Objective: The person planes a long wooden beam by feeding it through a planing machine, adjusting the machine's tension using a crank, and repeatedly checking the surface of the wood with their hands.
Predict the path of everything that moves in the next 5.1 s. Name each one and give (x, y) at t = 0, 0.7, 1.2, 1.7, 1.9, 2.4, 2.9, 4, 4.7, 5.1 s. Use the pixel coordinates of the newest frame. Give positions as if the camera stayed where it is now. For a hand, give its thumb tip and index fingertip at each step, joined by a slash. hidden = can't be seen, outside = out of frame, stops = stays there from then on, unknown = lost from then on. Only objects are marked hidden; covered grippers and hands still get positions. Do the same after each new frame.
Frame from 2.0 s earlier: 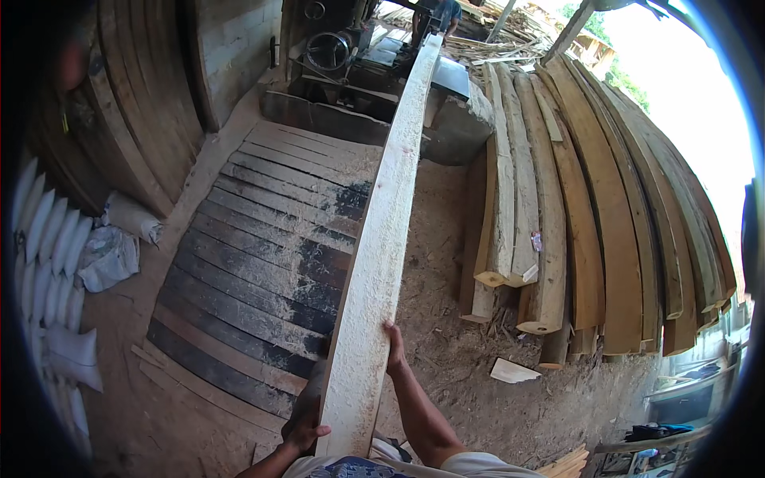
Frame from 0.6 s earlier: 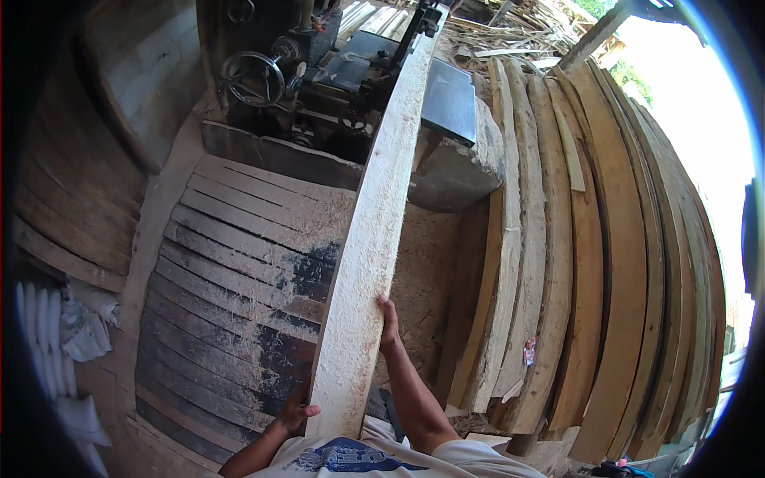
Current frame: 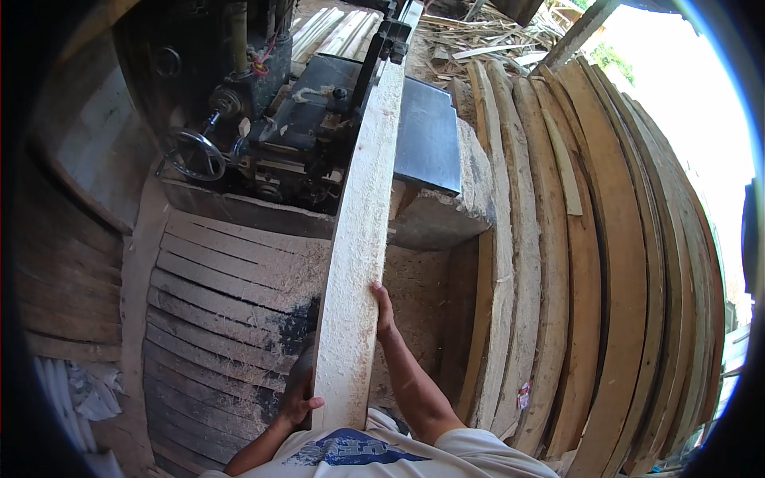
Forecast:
long pale wooden beam: (366, 203) (379, 128) (384, 103) (390, 68) (395, 67) (395, 67) (395, 67) (364, 251) outside outside
small black crank handle: (316, 191) (316, 191) (316, 191) (316, 191) (316, 191) (301, 203) (306, 197) (314, 218) hidden hidden
left hand: (323, 403)/(318, 365) (340, 249)/(342, 238) (340, 183)/(345, 189) (330, 184)/(317, 186) (301, 161)/(295, 171) (281, 189)/(286, 199) (281, 189)/(286, 199) (329, 428)/(335, 407) outside outside
right hand: (378, 282)/(359, 282) (369, 317)/(373, 300) (383, 223)/(385, 223) (391, 146)/(396, 148) (385, 166)/(393, 166) (385, 307)/(389, 309) (382, 288)/(386, 290) (364, 413)/(354, 388) outside outside

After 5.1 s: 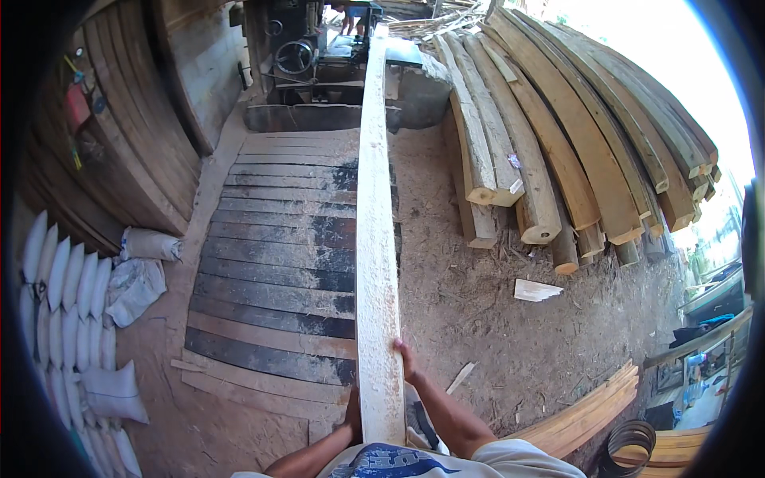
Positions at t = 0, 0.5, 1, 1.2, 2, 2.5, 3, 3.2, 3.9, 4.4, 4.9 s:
long pale wooden beam: (375, 215) (372, 319) (370, 428) (376, 426) (379, 361) (376, 281) (376, 208) (377, 174) (373, 109) (373, 72) (375, 53)
left hand: (355, 387)/(381, 385) (349, 475)/(373, 470) outside outside outside (355, 452)/(379, 448) (357, 393)/(382, 393) (356, 363)/(376, 365) (372, 255)/(364, 244) (367, 177)/(364, 181) (369, 138)/(367, 148)
right hand: (397, 341)/(382, 342) (395, 409)/(379, 403) outside/(377, 470) outside/(381, 472) (400, 433)/(385, 423) (399, 373)/(382, 372) (397, 302)/(383, 307) (396, 271)/(383, 278) (393, 182)/(381, 195) (387, 134)/(378, 146) (388, 106)/(379, 117)

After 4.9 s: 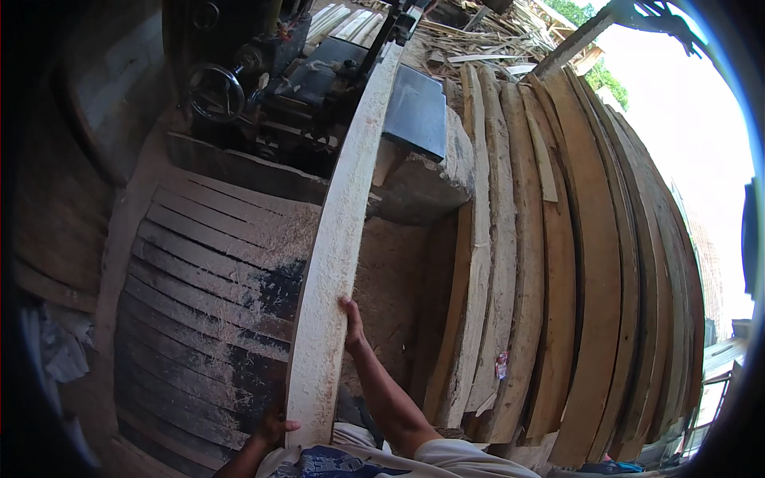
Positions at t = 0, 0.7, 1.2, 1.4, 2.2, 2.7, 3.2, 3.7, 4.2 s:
long pale wooden beam: (347, 203) (376, 91) (388, 51) (387, 52) (400, 50) (417, 35) (417, 35) (395, 90) (375, 211)
left hand: (296, 427)/(294, 395) (319, 265)/(317, 244) (343, 173)/(344, 170) (352, 143)/(352, 148) (331, 159)/(328, 166) (335, 180)/(329, 184) (334, 180)/(323, 185) (361, 152)/(348, 164) (340, 397)/(331, 364)
right hand: (345, 298)/(328, 296) (374, 195)/(357, 200) (357, 228)/(359, 222) (364, 192)/(366, 192) (374, 121)/(387, 119) (364, 285)/(382, 280) (364, 329)/(380, 326) (362, 361)/(375, 355) (374, 337)/(350, 326)

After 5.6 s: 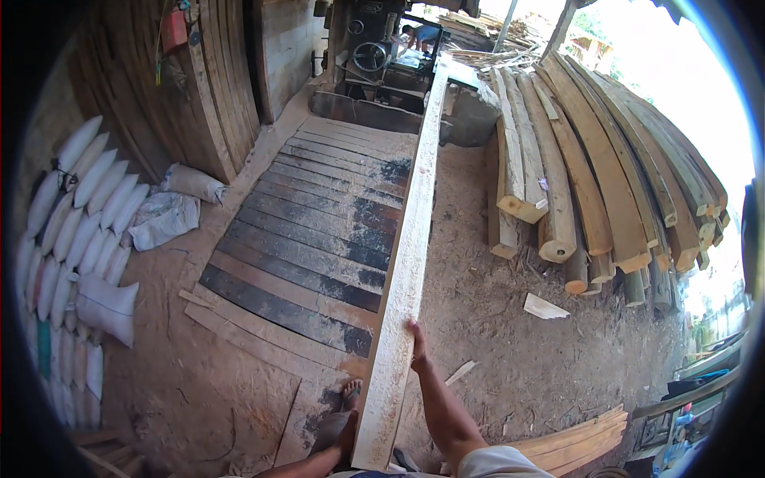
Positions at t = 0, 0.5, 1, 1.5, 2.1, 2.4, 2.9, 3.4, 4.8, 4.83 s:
long pale wooden beam: (417, 221) (383, 343) (395, 325) (413, 251) (421, 182) (425, 139) (428, 106) (432, 83) (439, 43) (439, 42)
left hand: (347, 407)/(373, 414) outside (334, 477)/(349, 470) (355, 442)/(356, 431) (380, 384)/(372, 375) (393, 343)/(378, 321) (412, 251)/(399, 240) (420, 193)/(408, 193) (427, 112)/(421, 120) (427, 110)/(421, 118)
right hand: (410, 323)/(394, 321) (384, 414)/(367, 404) (395, 395)/(378, 388) (406, 342)/(392, 341) (419, 271)/(404, 276) (425, 233)/(411, 240) (431, 191)/(418, 198) (435, 155)/(424, 163) (441, 90)/(433, 94) (442, 89)/(433, 93)

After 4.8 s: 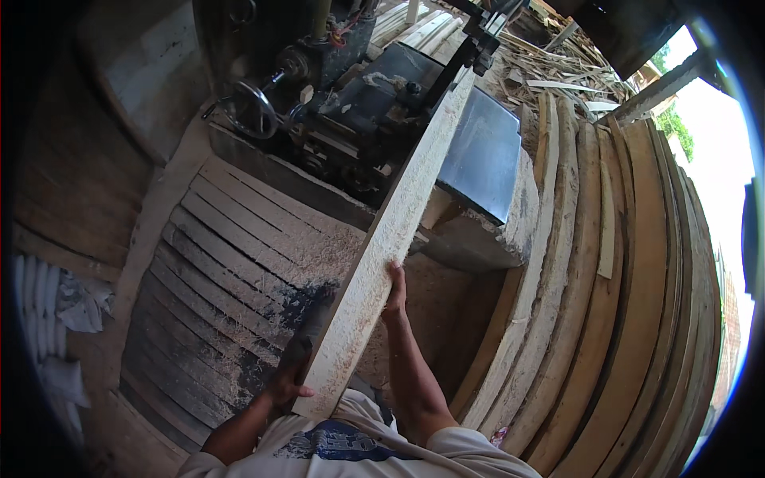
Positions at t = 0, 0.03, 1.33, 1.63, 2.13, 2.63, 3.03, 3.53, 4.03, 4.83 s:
long pale wooden beam: (416, 185) (423, 170) (476, 66) (474, 70) (502, 58) (502, 58) (502, 58) (435, 181) (334, 455) outside
left hand: (310, 397)/(314, 361) (313, 391)/(317, 355) (377, 199)/(375, 206) (355, 229)/(352, 235) (345, 254)/(341, 262) (330, 285)/(325, 284) (322, 272)/(316, 263) (365, 311)/(357, 284) outside/(306, 477) outside
right hand: (398, 266)/(378, 259) (402, 259)/(381, 253) (425, 182)/(425, 184) (422, 155)/(441, 160) (371, 346)/(388, 341) (403, 293)/(424, 290) (423, 245)/(435, 243) (421, 268)/(399, 260) (321, 471)/(316, 453) outside

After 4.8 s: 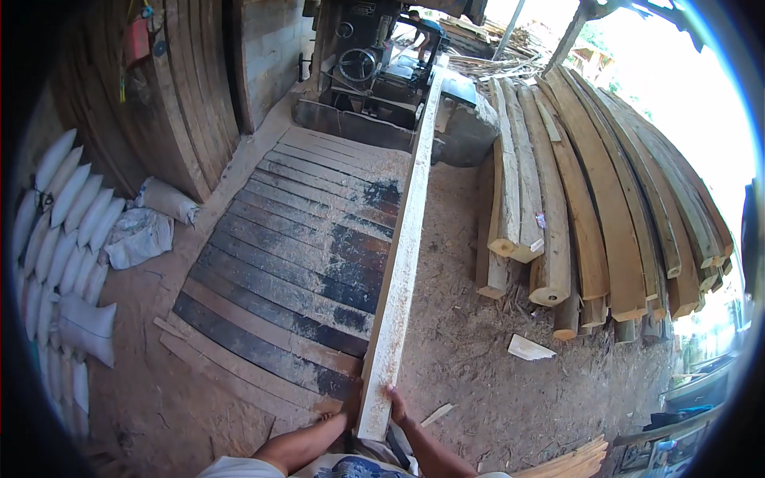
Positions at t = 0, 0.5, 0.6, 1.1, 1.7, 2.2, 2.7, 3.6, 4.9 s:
long pale wooden beam: (410, 227) (364, 382) (351, 414) outside (357, 409) (384, 301) (401, 208) (420, 123) (433, 69)
left hand: (361, 378)/(383, 382) outside outside outside outside outside/(337, 471) (356, 442)/(347, 401) (391, 284)/(381, 266) (415, 136)/(409, 141)
right hand: (388, 388)/(375, 382) (366, 418)/(353, 408) (354, 443)/(339, 433) outside/(338, 469) (361, 434)/(348, 425) (375, 369)/(363, 366) (396, 296)/(383, 298) (416, 192)/(405, 199) (429, 111)/(421, 117)

